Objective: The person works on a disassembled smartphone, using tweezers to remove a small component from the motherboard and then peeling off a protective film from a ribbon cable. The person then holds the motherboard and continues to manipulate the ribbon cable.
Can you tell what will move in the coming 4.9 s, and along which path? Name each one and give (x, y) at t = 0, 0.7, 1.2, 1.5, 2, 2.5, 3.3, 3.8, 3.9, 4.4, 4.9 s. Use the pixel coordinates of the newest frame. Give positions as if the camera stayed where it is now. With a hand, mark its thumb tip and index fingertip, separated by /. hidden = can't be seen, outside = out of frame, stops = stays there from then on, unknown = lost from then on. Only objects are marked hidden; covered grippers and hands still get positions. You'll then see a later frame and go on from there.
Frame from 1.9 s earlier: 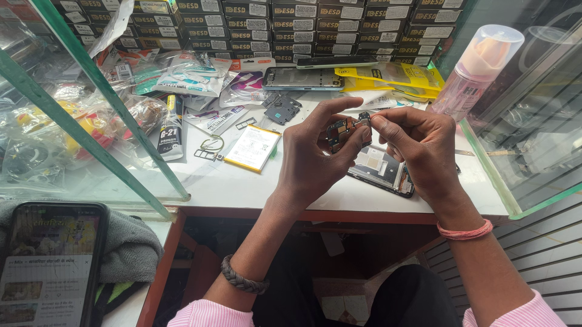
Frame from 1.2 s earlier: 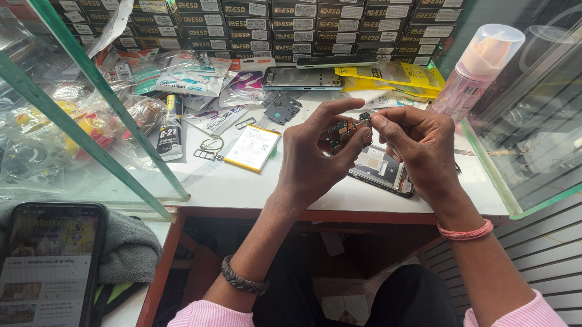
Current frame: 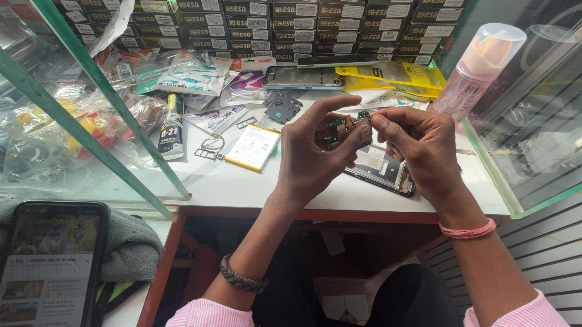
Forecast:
smartphone motherboard: (347, 130) (347, 131) (347, 131) (347, 132) (348, 131) (346, 130) (343, 144) (336, 138) (337, 138) (335, 137) (341, 136)
thin black antenna cable: hidden hidden hidden hidden hidden hidden hidden (398, 185) (398, 185) (385, 142) (387, 145)
left hand: (364, 130)/(357, 99) (366, 133)/(360, 102) (366, 132)/(360, 102) (367, 134)/(363, 105) (366, 133)/(361, 104) (367, 130)/(361, 106) (361, 140)/(368, 128) (360, 132)/(361, 123) (363, 133)/(363, 123) (362, 129)/(360, 122) (361, 135)/(354, 104)
right hand: (378, 123)/(372, 120) (377, 122)/(373, 119) (377, 123)/(373, 120) (377, 123)/(373, 120) (378, 124)/(372, 122) (376, 121)/(371, 120) (451, 92)/(435, 96) (378, 127)/(370, 125) stops

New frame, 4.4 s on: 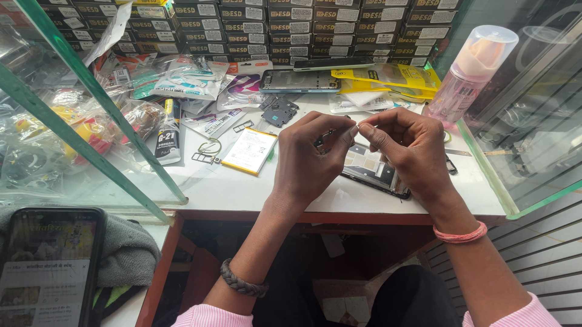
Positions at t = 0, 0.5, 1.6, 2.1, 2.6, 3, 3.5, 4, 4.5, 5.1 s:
thin black antenna cable: (378, 144) (381, 146) (391, 184) (391, 184) (391, 184) (392, 184) (392, 184) (392, 183) (375, 150) (378, 149)
left hand: (356, 131)/(353, 124) (354, 137)/(348, 105) (351, 136)/(347, 131) (352, 135)/(346, 132) (352, 135)/(347, 131) (353, 136)/(348, 131) (354, 136)/(350, 135) (355, 133)/(351, 128) stops

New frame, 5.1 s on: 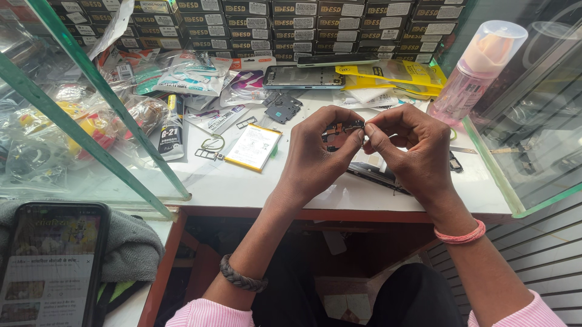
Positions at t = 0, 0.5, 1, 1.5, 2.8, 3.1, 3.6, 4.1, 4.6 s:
right hand: (369, 128)/(372, 123) (370, 130)/(374, 123) (370, 131)/(374, 123) (370, 130)/(374, 122) (370, 130)/(374, 123) (369, 131)/(373, 123) (369, 131)/(373, 123) (363, 139)/(366, 132) (368, 133)/(370, 122)

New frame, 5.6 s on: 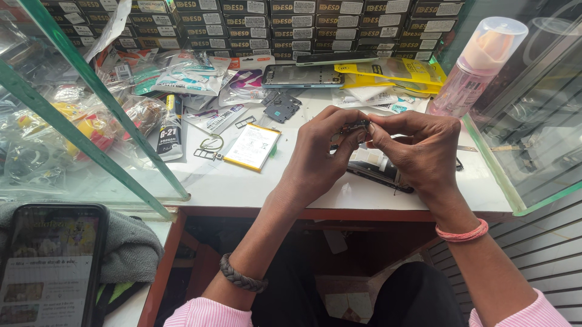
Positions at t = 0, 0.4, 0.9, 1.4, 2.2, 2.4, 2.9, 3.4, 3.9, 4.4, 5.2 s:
smartphone motherboard: (350, 130) (351, 129) (350, 131) (346, 129) (342, 125) (344, 126) (348, 129) (348, 121) (344, 122) stops
thin black antenna cable: (397, 182) (400, 182) (398, 181) (399, 181) (404, 180) (405, 180) (410, 179) (412, 177) (406, 173) (408, 174) (404, 170)
left hand: (362, 134)/(366, 118) (360, 135)/(367, 117) (363, 130)/(361, 120) (360, 126)/(357, 115) (356, 127)/(342, 100) (353, 123)/(344, 99) (362, 130)/(344, 103) (357, 123)/(349, 109) (355, 124)/(346, 107) stops
right hand: (372, 126)/(371, 116) (371, 127)/(370, 117) (373, 125)/(370, 116) (373, 124)/(370, 119) (376, 125)/(370, 124) (377, 124)/(371, 125) (379, 128)/(373, 128) (379, 129)/(373, 126) (378, 132)/(370, 130) stops

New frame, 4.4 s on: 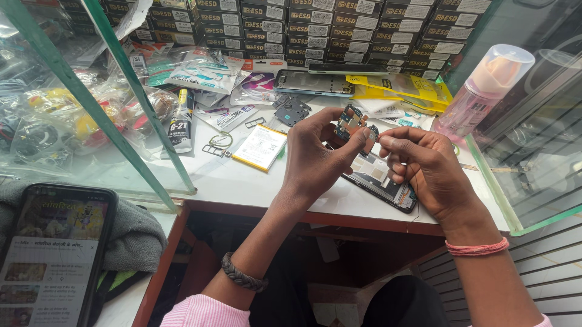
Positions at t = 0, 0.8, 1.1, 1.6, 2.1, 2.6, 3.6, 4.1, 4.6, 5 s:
smartphone motherboard: (356, 128) (356, 126) (356, 126) (355, 126) (355, 126) (356, 125) (358, 126) (363, 128) (367, 130) (360, 124)
thin black antenna cable: (414, 185) (411, 181) (412, 181) (417, 180) (417, 180) (419, 179) stops
left hand: (366, 131)/(358, 116) (366, 131)/(356, 114) (366, 132)/(357, 114) (364, 130)/(355, 112) (366, 130)/(355, 112) (366, 131)/(357, 114) (368, 132)/(358, 114) (373, 136)/(366, 117) (379, 140)/(373, 118) (372, 130)/(361, 109)

